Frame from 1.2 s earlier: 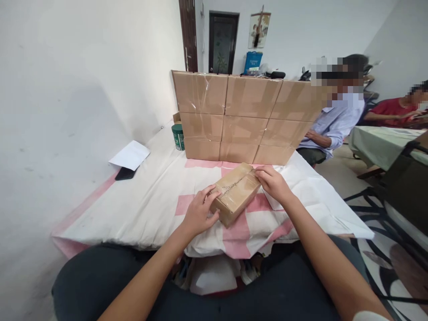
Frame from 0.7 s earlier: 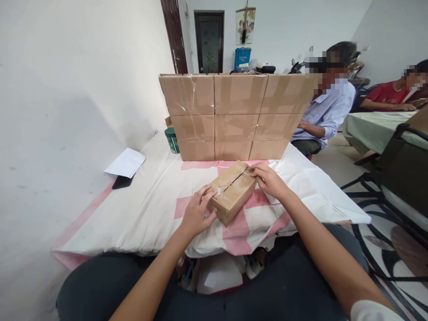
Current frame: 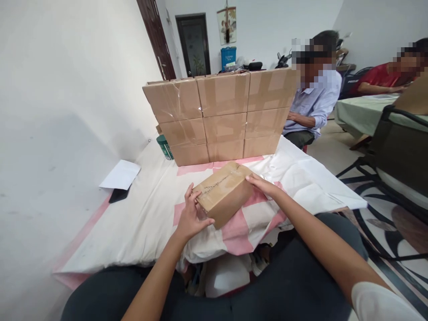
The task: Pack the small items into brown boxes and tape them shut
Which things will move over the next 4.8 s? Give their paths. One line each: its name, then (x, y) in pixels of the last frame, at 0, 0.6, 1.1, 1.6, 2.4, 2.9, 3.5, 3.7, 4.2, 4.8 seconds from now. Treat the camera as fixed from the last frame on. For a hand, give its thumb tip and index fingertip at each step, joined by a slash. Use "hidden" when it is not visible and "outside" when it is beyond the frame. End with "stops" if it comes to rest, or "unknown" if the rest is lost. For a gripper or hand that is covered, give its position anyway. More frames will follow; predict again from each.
taped brown cardboard box: (224, 193) (219, 192) (218, 187) (214, 179) (220, 180) (219, 182) (214, 180) (217, 182) stops
small white label sticker: hidden hidden hidden hidden hidden hidden (178, 158) (212, 173) (277, 210) (288, 222)
left hand: (215, 220)/(201, 192) (209, 211)/(186, 188) (208, 213)/(189, 188) (203, 206)/(192, 184) (158, 175)/(162, 174) (173, 163)/(172, 161) (178, 153)/(176, 155) (210, 171)/(204, 166) (261, 213)/(266, 198) (274, 217)/(280, 222)
right hand: (245, 176)/(238, 167) (239, 188)/(232, 173) (237, 195)/(238, 190) (239, 190)/(242, 188) (232, 190)/(235, 187) (230, 189)/(232, 189) (233, 188)/(236, 175) (249, 192)/(249, 188) (288, 212)/(285, 221) (296, 215)/(293, 221)

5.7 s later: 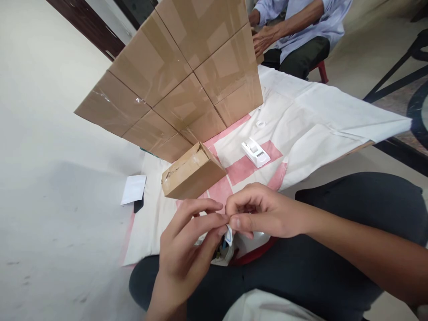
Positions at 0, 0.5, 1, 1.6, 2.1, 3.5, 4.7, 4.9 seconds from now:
small white label sticker: (229, 234) (230, 233) (232, 230) (233, 224) (234, 230) (232, 215) (233, 220) (229, 220)
left hand: (214, 223)/(225, 224) (214, 222)/(222, 227) (218, 219)/(226, 225) (218, 219)/(226, 225) (220, 220)/(226, 226) (220, 215)/(227, 229) (223, 222)/(227, 242) (223, 221)/(223, 239)
right hand: (227, 228)/(240, 235) (226, 225)/(240, 229) (228, 224)/(242, 227) (233, 222)/(244, 224) (236, 227)/(244, 230) (232, 214)/(242, 215) (232, 185)/(239, 190) (235, 184)/(239, 188)

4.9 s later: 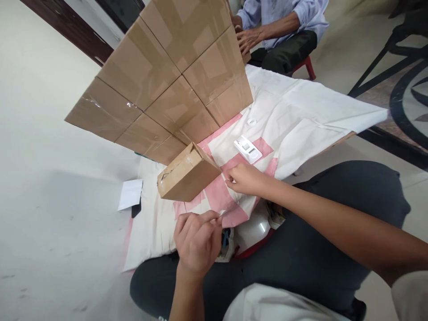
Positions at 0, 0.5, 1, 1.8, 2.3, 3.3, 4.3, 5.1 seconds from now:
taped brown cardboard box: (189, 173) (189, 173) (189, 173) (189, 173) (189, 173) (194, 177) (199, 181) (198, 181)
small white label sticker: (221, 214) (221, 216) (218, 214) (218, 201) (219, 196) (223, 171) stops
small white label backing paper: (229, 181) (239, 172) (240, 171) stops
left hand: (216, 215)/(216, 232) (212, 218)/(214, 227) (212, 217)/(213, 220) (212, 210)/(218, 203) (211, 206)/(218, 194) (172, 183)/(174, 174) (179, 191)/(179, 180) (180, 192)/(179, 181)
right hand: (228, 181)/(233, 185) (240, 172)/(241, 172) (241, 167)/(241, 167) (222, 201)/(222, 202) (219, 202)/(224, 204) (221, 171)/(229, 174) (225, 172)/(225, 171) (224, 170)/(227, 169)

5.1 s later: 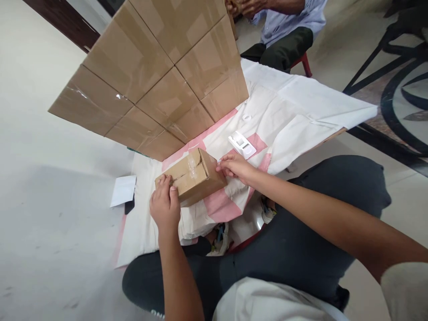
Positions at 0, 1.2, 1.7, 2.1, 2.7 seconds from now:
right hand: (218, 165)/(221, 164) (212, 168)/(218, 170) (217, 171)/(214, 172) (220, 180)/(213, 178) (220, 178)/(214, 167)

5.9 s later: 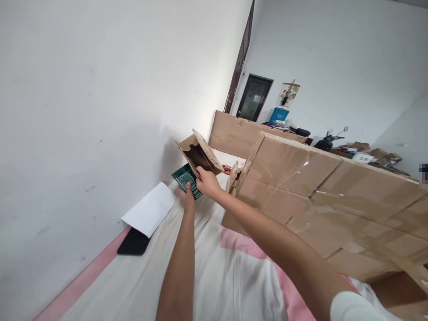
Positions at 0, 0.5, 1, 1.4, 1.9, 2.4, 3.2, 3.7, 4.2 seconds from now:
green canister: (187, 181) outside hidden hidden hidden hidden hidden hidden hidden
brown cardboard box with notched flaps: (200, 155) (253, 300) outside outside outside outside outside outside outside
left hand: (187, 182)/(184, 180) outside/(172, 317) unknown
right hand: (199, 180)/(194, 175) outside outside outside outside outside unknown

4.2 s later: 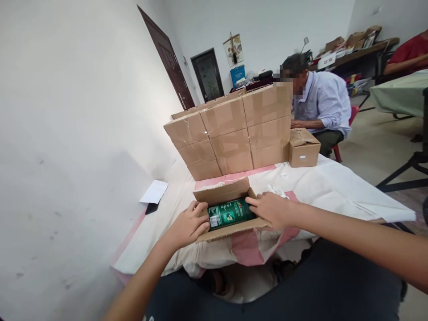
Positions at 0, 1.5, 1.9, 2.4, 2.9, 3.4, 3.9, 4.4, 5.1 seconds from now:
brown cardboard box with notched flaps: (227, 212) (211, 232) (209, 232) (217, 219) (218, 204) (212, 195) stops
left hand: (208, 224)/(207, 227) (169, 236)/(178, 242) (174, 230)/(177, 230) (184, 212)/(191, 208) (228, 214)/(222, 196) (246, 197)/(241, 186) (287, 202)/(276, 178) (287, 199)/(272, 177) (287, 198)/(272, 178)
right hand: (255, 230)/(257, 213) (239, 250)/(243, 230) (229, 244)/(229, 223) (233, 199)/(234, 186) (280, 175)/(276, 177) (280, 183)/(282, 196) (281, 187)/(286, 194) (279, 192)/(295, 202) (281, 192)/(286, 200)

